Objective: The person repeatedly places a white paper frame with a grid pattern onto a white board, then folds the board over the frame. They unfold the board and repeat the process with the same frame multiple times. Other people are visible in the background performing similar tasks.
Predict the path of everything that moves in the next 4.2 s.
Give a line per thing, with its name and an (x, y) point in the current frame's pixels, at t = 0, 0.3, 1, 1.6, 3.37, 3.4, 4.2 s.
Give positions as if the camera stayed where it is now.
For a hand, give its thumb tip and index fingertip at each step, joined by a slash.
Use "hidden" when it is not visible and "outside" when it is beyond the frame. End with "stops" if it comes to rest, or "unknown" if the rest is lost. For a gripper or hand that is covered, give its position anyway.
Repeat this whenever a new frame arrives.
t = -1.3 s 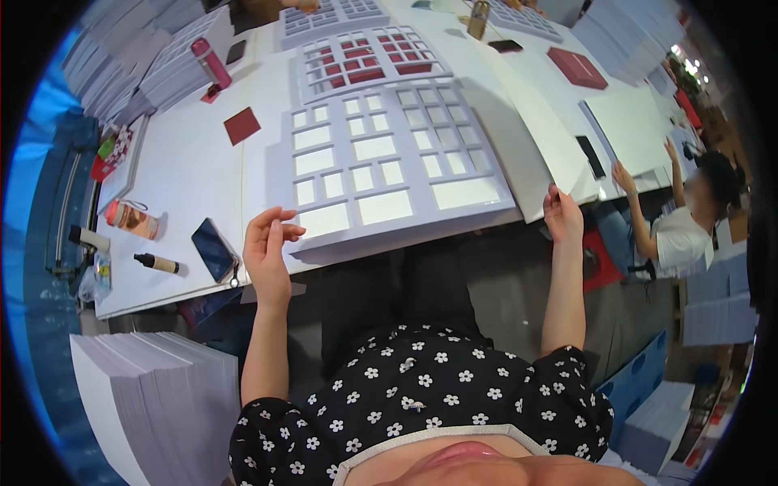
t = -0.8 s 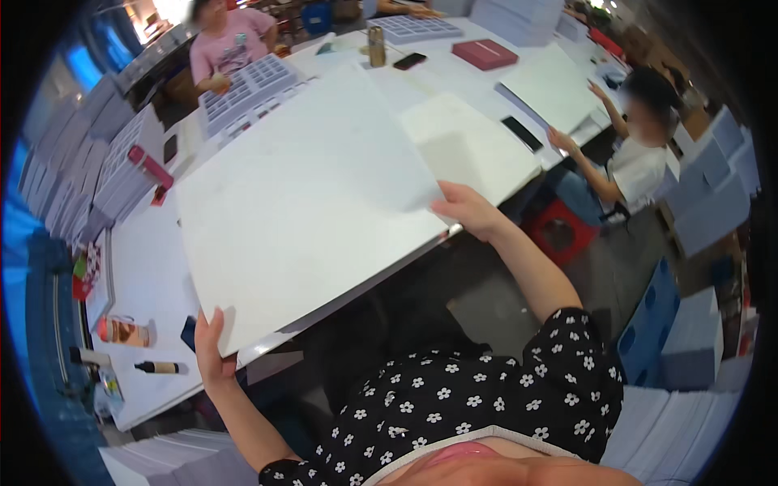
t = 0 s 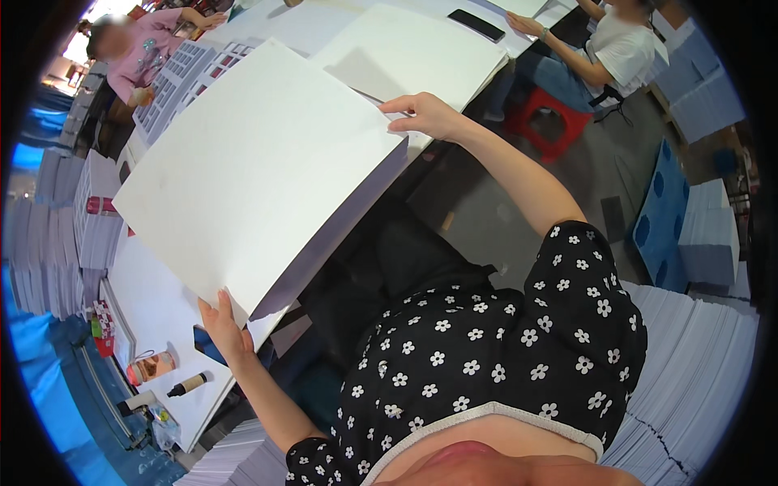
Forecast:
large white board: (259, 170) (261, 172) (261, 174) (270, 183) (282, 178) stops
left hand: (221, 290)/(210, 276) (224, 290)/(213, 276) (221, 285)/(209, 270) (225, 285)/(213, 272) (236, 288)/(221, 272) stops
right hand: (393, 128)/(379, 111) (392, 131)/(379, 113) (394, 133)/(384, 108) (395, 194)/(362, 169) (355, 243)/(322, 225) (354, 245)/(322, 225) (300, 324)/(262, 298)

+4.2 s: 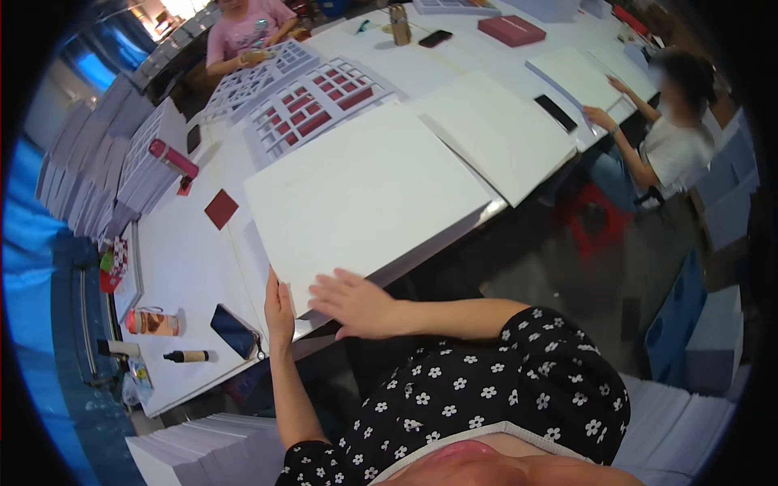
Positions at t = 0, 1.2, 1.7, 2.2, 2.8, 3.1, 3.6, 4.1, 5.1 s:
white paper grid frame: (314, 103) (314, 103) (314, 103) (314, 103) (314, 103) (314, 103) (314, 103) (310, 107) (319, 132)
left hand: (282, 283)/(274, 265) (277, 287)/(267, 268) (289, 292)/(279, 272) (294, 290)/(281, 268) (268, 294)/(275, 274) (297, 298)/(279, 280) (289, 302)/(273, 284) (288, 302)/(276, 296) (290, 302)/(280, 295)
right hand: (340, 338)/(314, 301) (384, 129)/(394, 114) (382, 123)/(395, 103) (274, 204)/(268, 178) (328, 342)/(294, 304) (376, 308)/(354, 257) (481, 195)/(499, 165) (352, 118)/(326, 92) (393, 167)/(349, 131)

